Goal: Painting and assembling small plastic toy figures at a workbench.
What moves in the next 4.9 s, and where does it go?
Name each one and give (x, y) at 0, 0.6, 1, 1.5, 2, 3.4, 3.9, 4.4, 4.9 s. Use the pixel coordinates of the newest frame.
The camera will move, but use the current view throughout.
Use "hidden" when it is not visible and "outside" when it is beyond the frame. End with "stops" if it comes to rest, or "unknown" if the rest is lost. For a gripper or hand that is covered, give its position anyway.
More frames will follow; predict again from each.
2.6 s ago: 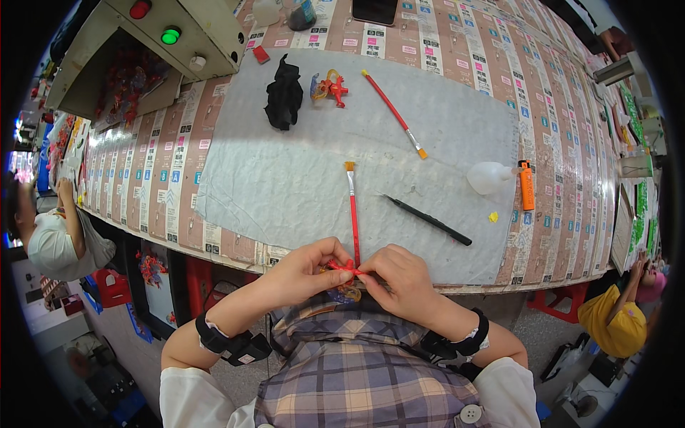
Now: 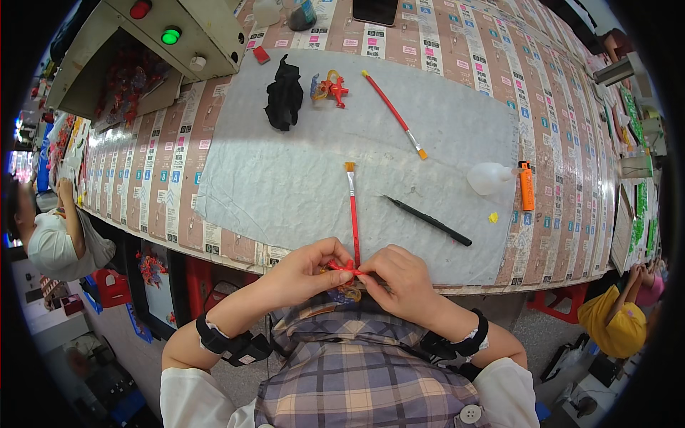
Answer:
red toy figure with gold and blue base: (346, 276) (346, 276) (346, 275) (346, 276) (351, 271) (345, 260) (344, 262) (299, 248) (314, 264)
red-handled flat paintbrush: (354, 216) (354, 216) (354, 216) (354, 216) (354, 216) (354, 216) (354, 216) (354, 216) (406, 250)

